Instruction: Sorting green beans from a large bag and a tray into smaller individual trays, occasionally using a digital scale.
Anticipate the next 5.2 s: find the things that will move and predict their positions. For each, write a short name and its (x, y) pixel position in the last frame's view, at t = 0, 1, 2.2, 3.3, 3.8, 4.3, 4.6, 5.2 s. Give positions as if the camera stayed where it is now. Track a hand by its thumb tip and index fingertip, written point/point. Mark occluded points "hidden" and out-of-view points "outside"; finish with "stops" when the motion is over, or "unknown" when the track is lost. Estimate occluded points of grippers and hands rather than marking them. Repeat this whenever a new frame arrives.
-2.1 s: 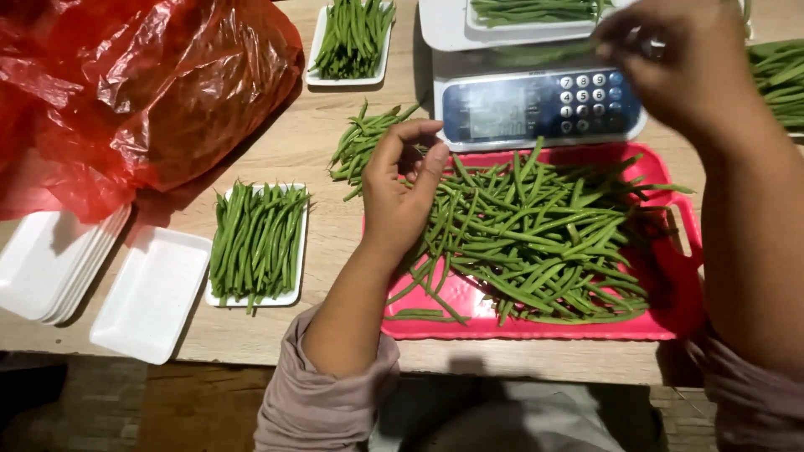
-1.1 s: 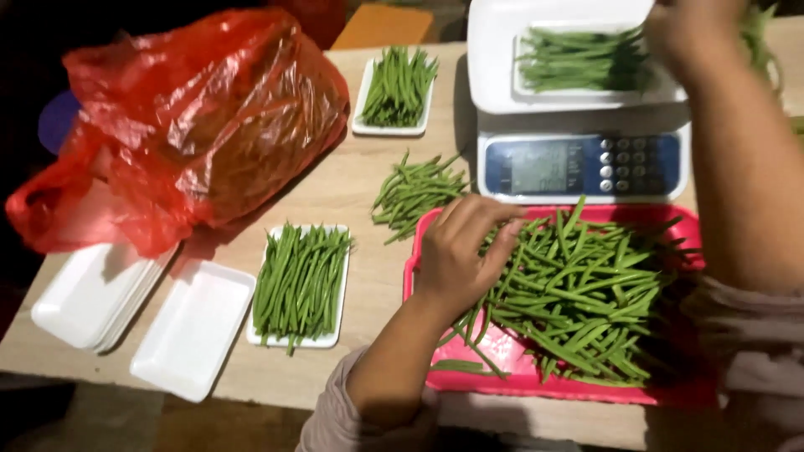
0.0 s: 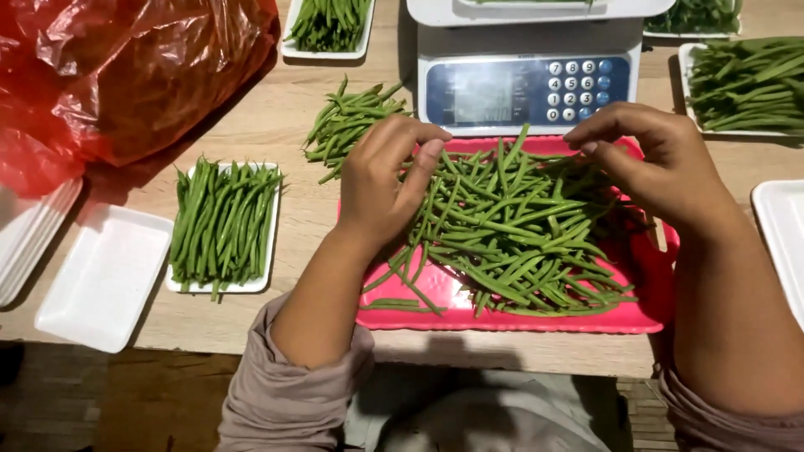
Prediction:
green bean: hidden (512, 200) (532, 146) (524, 164) (435, 193) (430, 103) outside outside
left hand: (433, 144)/(443, 140) (494, 216)/(483, 203) (458, 158)/(459, 140) (498, 205)/(516, 171) (482, 190)/(502, 178) (449, 86)/(464, 87) outside outside
right hand: (592, 145)/(573, 139) (547, 202)/(544, 196) (593, 136)/(589, 120) (569, 149)/(557, 137) (574, 145)/(562, 119) (630, 101)/(628, 102) (623, 105)/(624, 112) (618, 96)/(611, 103)

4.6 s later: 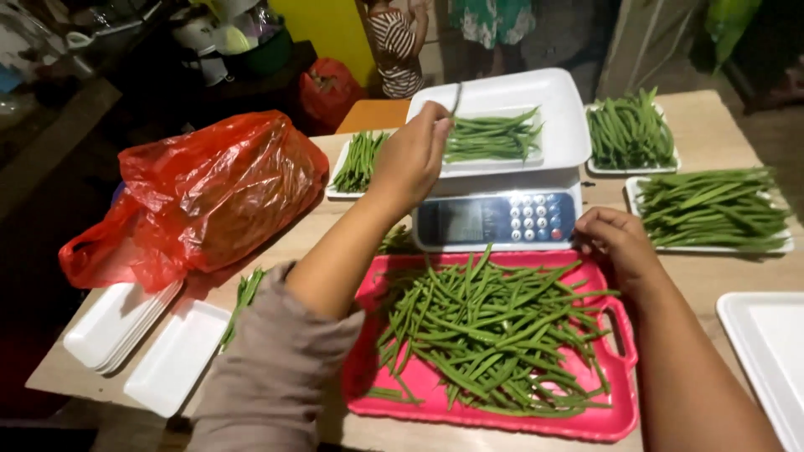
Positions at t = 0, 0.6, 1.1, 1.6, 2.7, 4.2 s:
green bean: (456, 100) (509, 107) hidden hidden hidden hidden
left hand: (447, 123)/(448, 128) (493, 108)/(495, 110) (487, 139)/(490, 127) (401, 221)/(409, 220) (397, 233)/(409, 233) (432, 270)/(441, 262)
right hand: (579, 227)/(581, 233) (577, 219)/(573, 225) (578, 221)/(581, 229) (574, 234)/(583, 243) (508, 324)/(506, 315) (532, 261)/(528, 248)

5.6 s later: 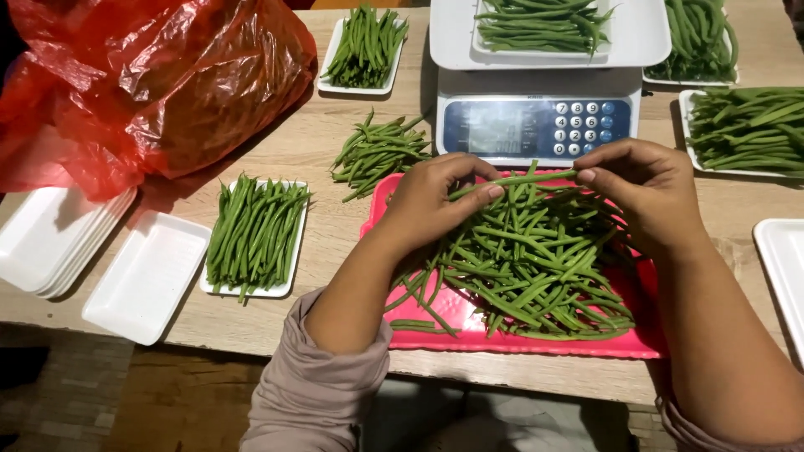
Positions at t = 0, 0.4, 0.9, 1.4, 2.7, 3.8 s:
green bean: (518, 181) (498, 148) (486, 101) (500, 122) (508, 167) (495, 194)
green bean: hidden hidden hidden hidden (565, 186) (528, 199)
left hand: (498, 190)/(495, 183) (468, 163)/(470, 162) (457, 141)/(462, 132) (465, 151)/(471, 137) (495, 182)/(495, 171) (509, 199)/(509, 190)
right hand: (580, 175)/(584, 162) (600, 159)/(601, 149) (525, 208)/(501, 184) (545, 211)/(531, 203) (607, 159)/(614, 146) (532, 205)/(536, 177)

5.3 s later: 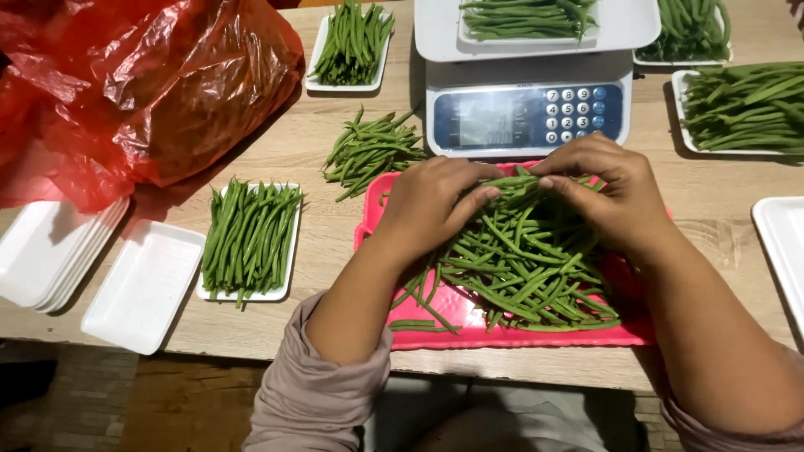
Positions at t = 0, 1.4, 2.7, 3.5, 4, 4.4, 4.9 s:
green bean: (513, 181) outside hidden hidden hidden hidden hidden
green bean: (520, 183) outside hidden hidden hidden hidden hidden
green bean: hidden hidden hidden hidden hidden (504, 148) (504, 125)
left hand: (496, 191)/(498, 178) outside (510, 228)/(512, 215) (514, 225)/(522, 204) (534, 210)/(527, 203) (471, 132)/(475, 123) (436, 123)/(432, 135)
right hand: (541, 182)/(538, 171) (644, 107)/(650, 135) (641, 109)/(649, 135) (637, 108)/(654, 134) (634, 113)/(649, 134) (636, 110)/(641, 127) (585, 154)/(574, 135)

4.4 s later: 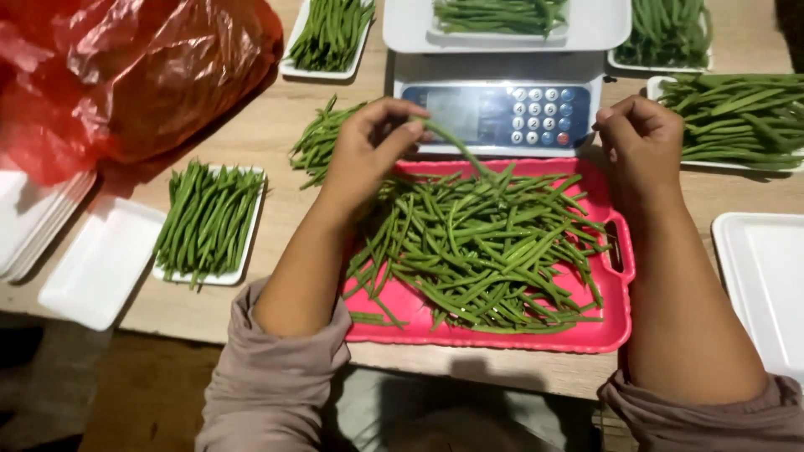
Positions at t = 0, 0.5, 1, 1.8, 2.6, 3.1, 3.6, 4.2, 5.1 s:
green bean: (455, 144) (449, 120) (435, 142) (420, 203) (456, 228) (457, 238) (442, 197) (450, 181) (465, 188)
green bean: hidden hidden hidden (525, 163) (486, 216) (471, 227) (449, 189) (455, 166) (473, 176)
left hand: (421, 125)/(427, 116) (381, 113)/(378, 126) (367, 113)/(377, 123) (408, 134)/(418, 140) (454, 183)/(473, 170) (465, 199)/(478, 177) (433, 146)/(437, 139) (436, 153)/(432, 139) (462, 195)/(470, 166)
right hand: (603, 113)/(606, 131) (542, 156)/(532, 136) (500, 206)/(482, 190) (521, 160)/(526, 157) (496, 206)/(502, 169) (477, 226)/(489, 185) (487, 193)/(464, 194) (481, 205)/(471, 197) (479, 193)/(472, 184)

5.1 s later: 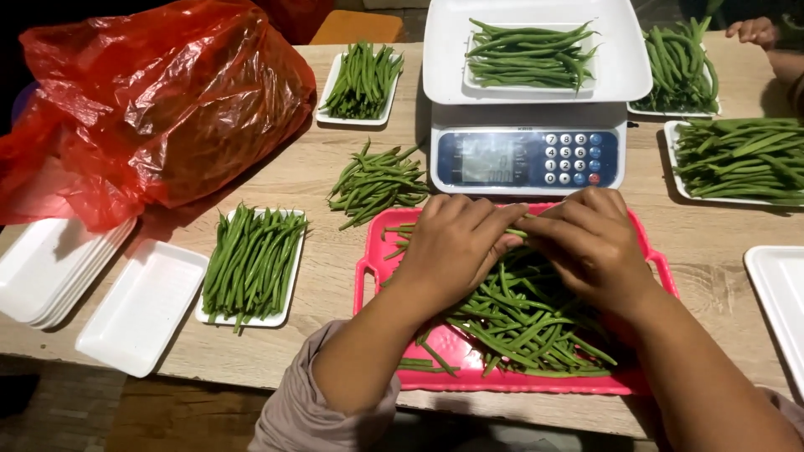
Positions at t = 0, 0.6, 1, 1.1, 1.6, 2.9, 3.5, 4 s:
green bean: (518, 231) (519, 219) (517, 225) (518, 223) (506, 197) (547, 43) hidden hidden
green bean: (525, 220) (525, 214) (522, 216) (523, 215) (516, 192) (552, 39) hidden hidden
left hand: (519, 238)/(522, 211) (512, 238)/(514, 225) (514, 236)/(513, 224) (514, 237)/(512, 225) (466, 211)/(495, 194) (514, 33)/(532, 17) (518, 141)/(523, 119) (478, 182)/(486, 171)
right hand: (530, 235)/(523, 227) (531, 232)/(527, 229) (528, 229)/(527, 227) (525, 237)/(525, 229) (651, 159)/(649, 165) (638, 165)/(636, 169) (639, 163)/(638, 165) (660, 158)/(659, 170)

